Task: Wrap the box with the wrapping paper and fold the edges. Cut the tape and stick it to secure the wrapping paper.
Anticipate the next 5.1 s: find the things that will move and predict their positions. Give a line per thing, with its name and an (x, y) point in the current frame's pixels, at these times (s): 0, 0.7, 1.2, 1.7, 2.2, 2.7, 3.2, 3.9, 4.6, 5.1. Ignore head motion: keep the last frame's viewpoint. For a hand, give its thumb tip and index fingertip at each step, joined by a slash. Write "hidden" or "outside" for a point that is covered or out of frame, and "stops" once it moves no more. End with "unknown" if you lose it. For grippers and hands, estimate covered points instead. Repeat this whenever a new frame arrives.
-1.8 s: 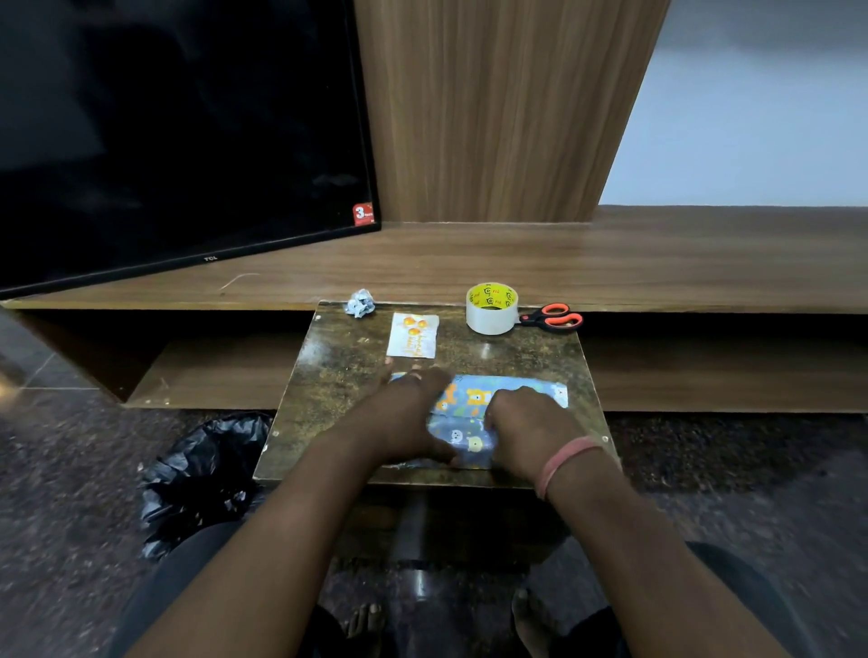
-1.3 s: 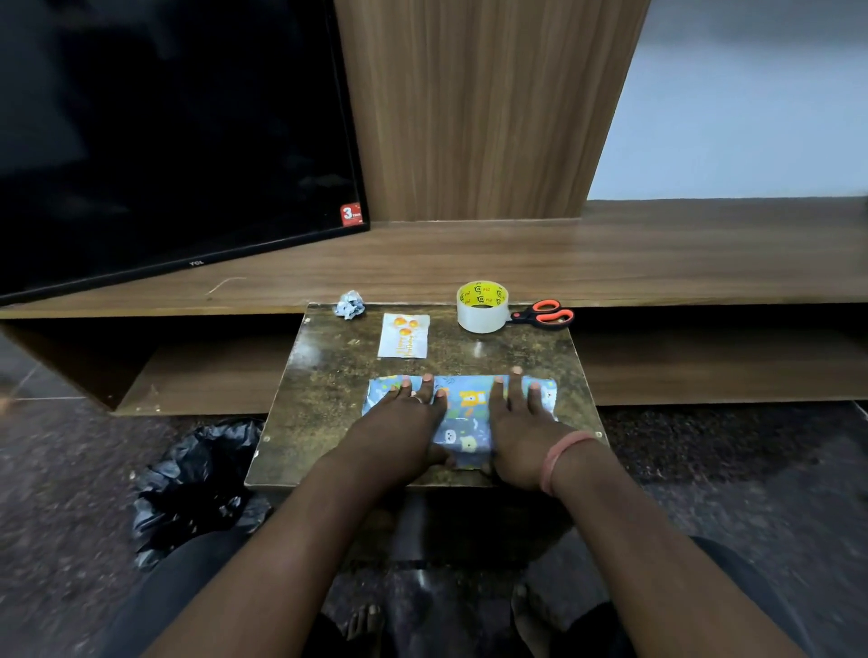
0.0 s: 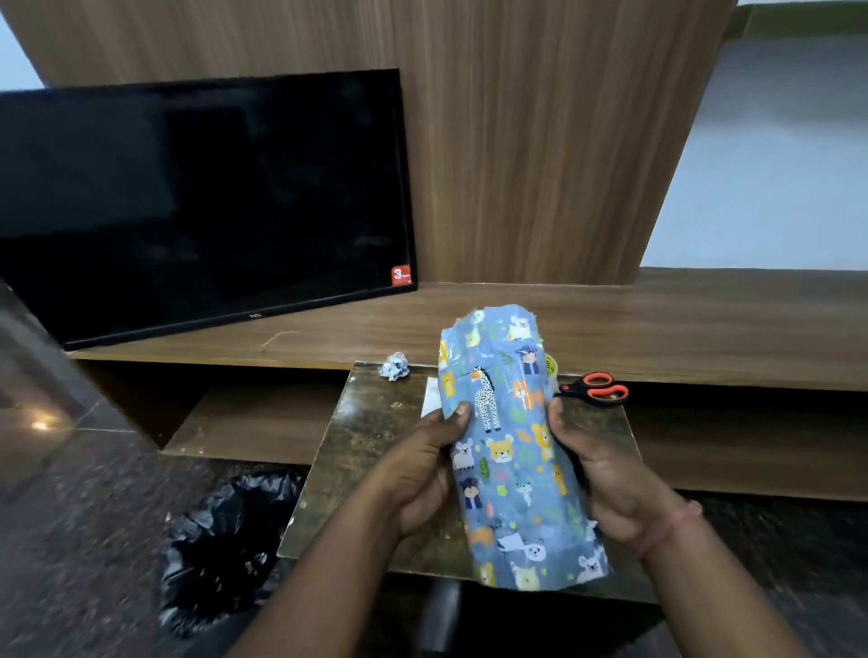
box wrapped in blue animal-print paper: (513, 450) (493, 457) (467, 449) (502, 469) (493, 472) (499, 472) (497, 462) stops
clear tape roll with yellow core: (551, 369) (551, 369) (551, 369) (551, 369) (551, 369) (551, 369) (526, 371) (481, 369) (482, 360) (493, 357)
left hand: (471, 408)/(488, 406) (461, 416)/(481, 416) (493, 490)/(499, 465) (465, 455)/(464, 446) (486, 497)/(475, 467) (493, 497)/(476, 460) (449, 411)/(466, 407) (471, 377)/(478, 371) (451, 360)/(454, 365) (466, 368)/(464, 372)
right hand: (541, 401)/(498, 409) (528, 423)/(497, 420) (492, 495)/(471, 442) (507, 498)/(479, 470) (537, 477)/(524, 462) (559, 437)/(551, 431) (534, 407)/(521, 397) (504, 407)/(505, 384) (491, 399)/(519, 387) (516, 379)/(520, 381)

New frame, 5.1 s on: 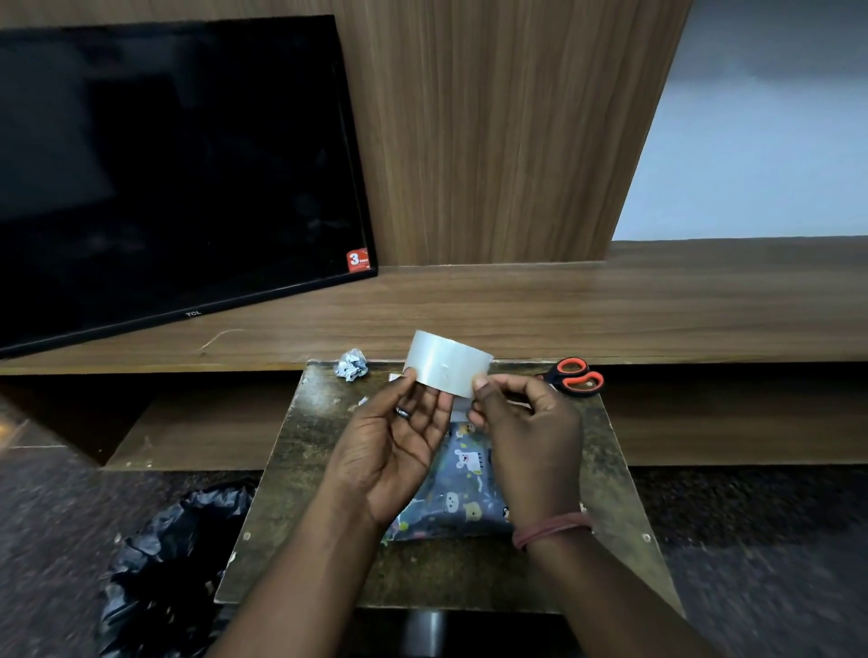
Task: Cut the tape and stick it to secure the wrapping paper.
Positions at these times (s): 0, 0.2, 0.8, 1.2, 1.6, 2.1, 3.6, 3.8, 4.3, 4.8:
clear tape roll with yellow core: (449, 365) (449, 366) (444, 359) (447, 365) (441, 364) (435, 368) (433, 382) (430, 382) (427, 390) (430, 393)
left hand: (423, 373)/(421, 377) (432, 384)/(434, 376) (430, 394)/(440, 381) (435, 400)/(448, 382) (429, 402)/(438, 382) (419, 393)/(429, 384) (428, 365)/(442, 387) (425, 368)/(446, 398) (425, 364)/(441, 401) (427, 375)/(422, 423)
right hand: (482, 380)/(486, 382) (490, 383)/(483, 379) (490, 366)/(498, 366) (492, 367)/(490, 362) (494, 360)/(490, 366) (480, 368)/(478, 365) (460, 380)/(460, 367) (451, 392)/(439, 368) (452, 385)/(445, 384) (452, 385)/(447, 391)

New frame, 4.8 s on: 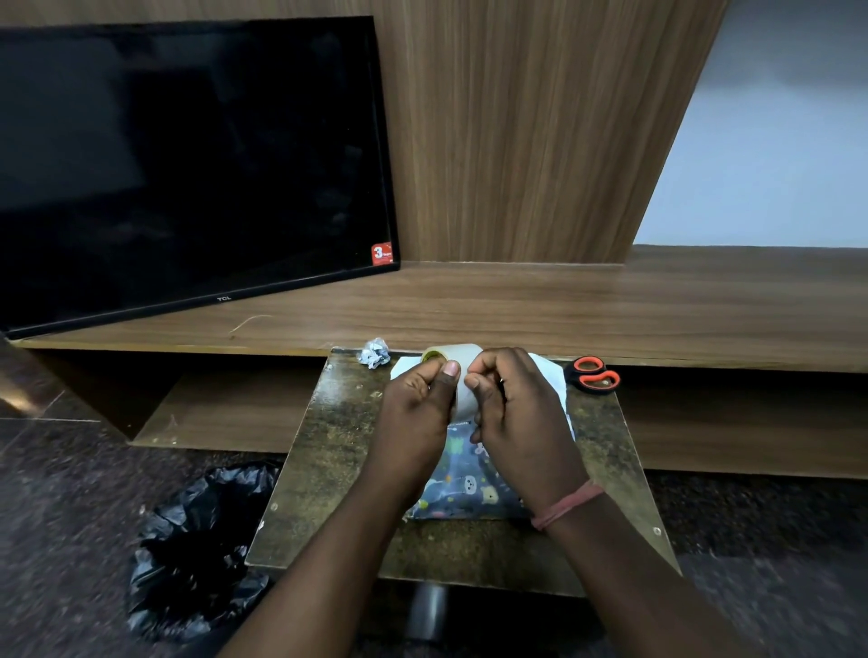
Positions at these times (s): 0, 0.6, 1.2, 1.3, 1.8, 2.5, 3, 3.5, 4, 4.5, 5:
clear tape roll with yellow core: (457, 377) (459, 386) (465, 397) (464, 394) (462, 391) (470, 394) (457, 396) (463, 410) (464, 416) (457, 426) (457, 419)
left hand: (453, 361)/(447, 406) (455, 369)/(445, 409) (457, 378)/(463, 404) (457, 373)/(469, 394) (460, 369)/(453, 403) (486, 402)/(487, 397) (491, 393)/(459, 368) (485, 398)/(491, 381) (467, 361)/(481, 372) (437, 357)/(452, 366) (439, 352)/(456, 361)
right hand: (477, 372)/(472, 377) (477, 376)/(474, 384) (492, 382)/(486, 388) (486, 382)/(476, 368) (485, 383)/(481, 391) (503, 359)/(499, 365) (501, 363)/(502, 357) (487, 363)/(474, 304) (483, 350)/(500, 303) (503, 386)/(502, 360) (599, 392)/(573, 375)

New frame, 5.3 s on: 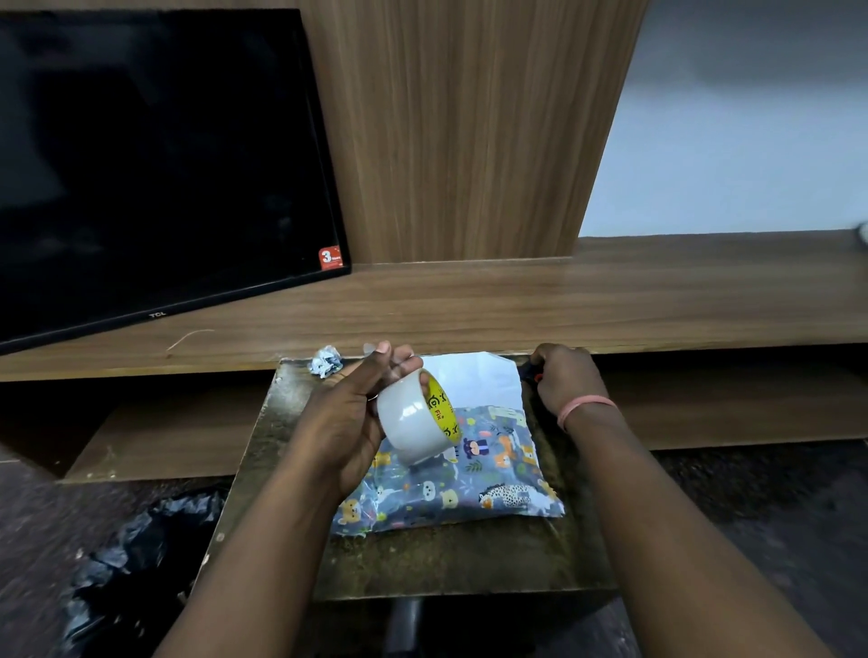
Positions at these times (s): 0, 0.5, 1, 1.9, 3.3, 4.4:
clear tape roll with yellow core: (418, 415) (415, 430) (352, 381) (317, 374) (342, 381) (346, 372)
black and orange scissors: (532, 368) (551, 401) (473, 382) (450, 395) (446, 397) (462, 386)
left hand: (387, 352)/(408, 357) (403, 344)/(429, 367) (392, 310)/(404, 335) (375, 301)/(361, 340) (397, 322)/(394, 348) (411, 307)/(406, 335)
right hand: (551, 378)/(534, 373) (550, 404)/(569, 405) (467, 396)/(465, 405) (461, 431)/(454, 434) (434, 430)/(457, 437) (438, 414)/(446, 428)

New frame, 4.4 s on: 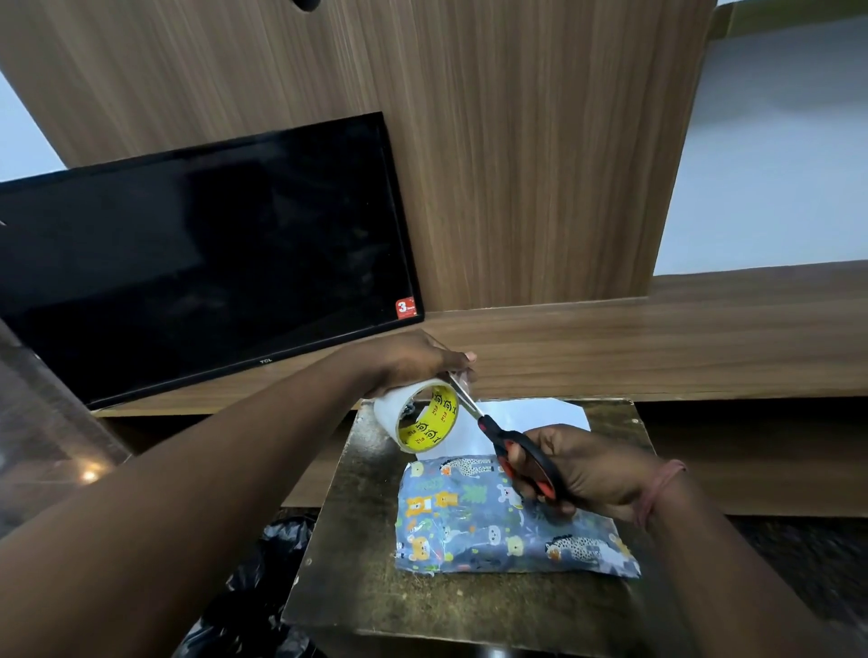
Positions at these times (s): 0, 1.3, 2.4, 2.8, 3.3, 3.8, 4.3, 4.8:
clear tape roll with yellow core: (416, 415) (418, 416) (434, 439) (440, 435) (445, 450) (455, 441) stops
black and orange scissors: (498, 434) (500, 433) (517, 449) (521, 438) (519, 441) (587, 415) (614, 433) (617, 431)
left hand: (474, 355)/(471, 381) (476, 352)/(475, 380) (477, 342)/(488, 408) (433, 325)/(482, 401) (455, 389)/(475, 392) (439, 375)/(455, 373) (453, 381)/(464, 378) (452, 375)/(463, 369)
right hand: (498, 458)/(508, 472) (503, 462)/(518, 471) (534, 488)/(533, 475) (510, 473)/(527, 455) (515, 478)/(529, 449) (556, 432)/(593, 435) (597, 452)/(623, 441) (627, 454)/(632, 448)

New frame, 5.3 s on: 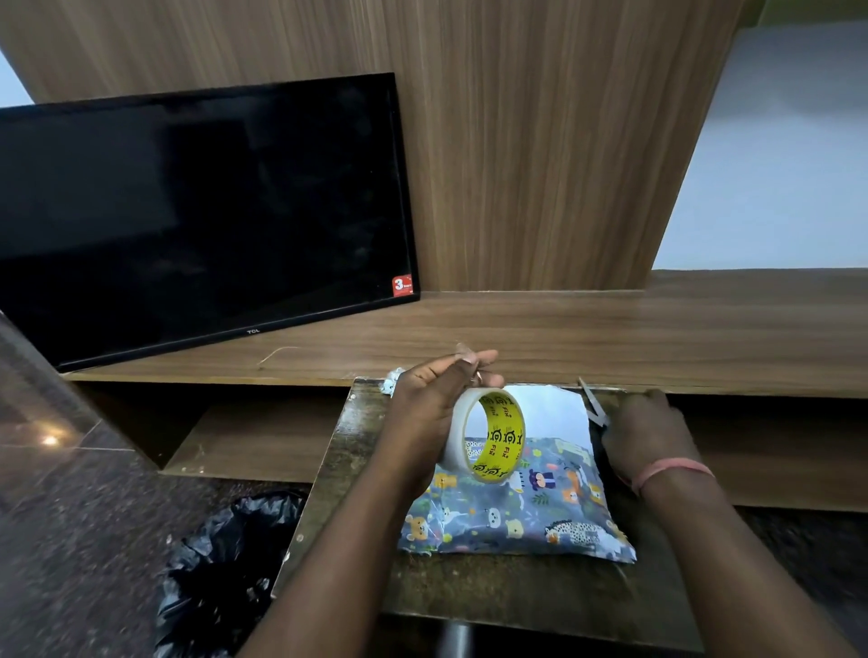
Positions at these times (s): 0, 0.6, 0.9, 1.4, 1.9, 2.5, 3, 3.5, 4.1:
clear tape roll with yellow core: (486, 434) (474, 455) (474, 454) (474, 446) (481, 435) (482, 429) (463, 385) (467, 378) (416, 391)
black and orange scissors: (599, 415) hidden hidden hidden hidden hidden (660, 447) stops
left hand: (468, 359)/(491, 361) (501, 399)/(508, 406) (509, 411)/(512, 403) (505, 403)/(504, 395) (532, 428)/(512, 383) (520, 430)/(506, 389) (474, 376)/(453, 343) (461, 358)/(473, 390) (431, 348)/(478, 362)
right hand: (614, 420)/(615, 421) (508, 395)/(511, 406) (512, 393)/(515, 407) (515, 387)/(514, 401) (513, 372)/(510, 387) (529, 354)/(534, 364) (532, 348)/(536, 356) (519, 350)/(513, 358) (492, 364)/(485, 374)

